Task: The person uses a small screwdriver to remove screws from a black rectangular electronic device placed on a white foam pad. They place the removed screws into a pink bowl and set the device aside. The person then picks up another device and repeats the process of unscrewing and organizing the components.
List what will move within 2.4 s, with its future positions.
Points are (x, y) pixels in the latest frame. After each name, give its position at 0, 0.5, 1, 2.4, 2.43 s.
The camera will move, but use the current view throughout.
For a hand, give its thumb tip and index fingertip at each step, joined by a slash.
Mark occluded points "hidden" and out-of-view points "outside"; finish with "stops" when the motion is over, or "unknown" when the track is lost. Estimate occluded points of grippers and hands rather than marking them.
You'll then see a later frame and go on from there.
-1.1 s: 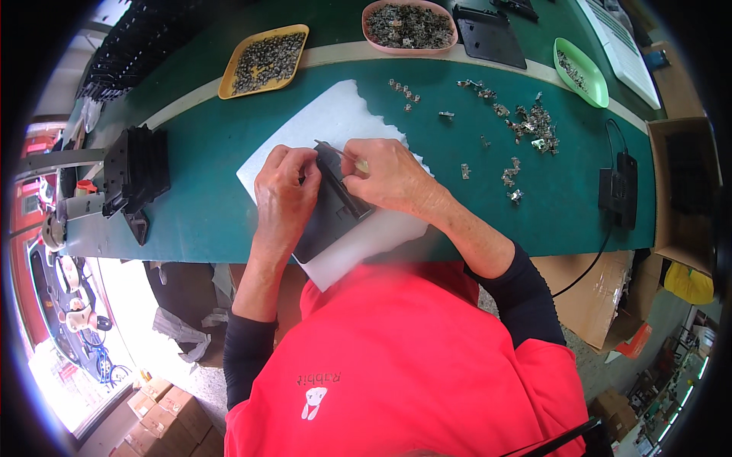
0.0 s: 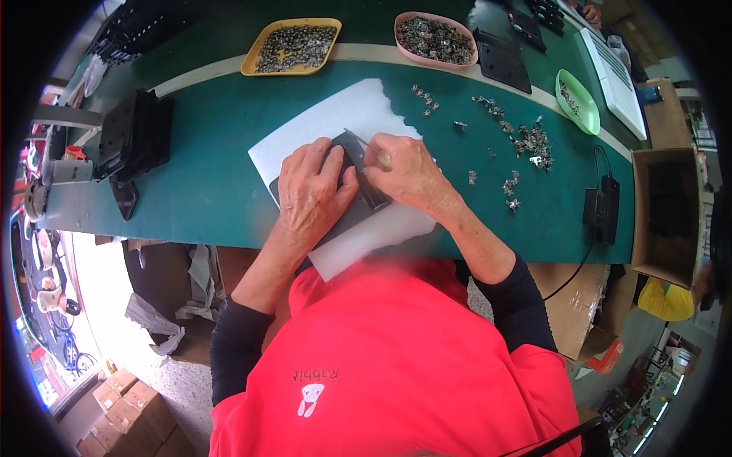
black rectangular device: (333, 192) (347, 194) stops
small screwdriver with pale yellow handle: (377, 154) (391, 157) (393, 169) hidden hidden
left hand: (343, 171)/(340, 148) (359, 176)/(341, 150) (365, 183)/(342, 151) stops
right hand: (369, 170)/(373, 162) (399, 171)/(396, 160) (410, 192)/(392, 164) (398, 188)/(396, 176) (397, 186)/(396, 176)

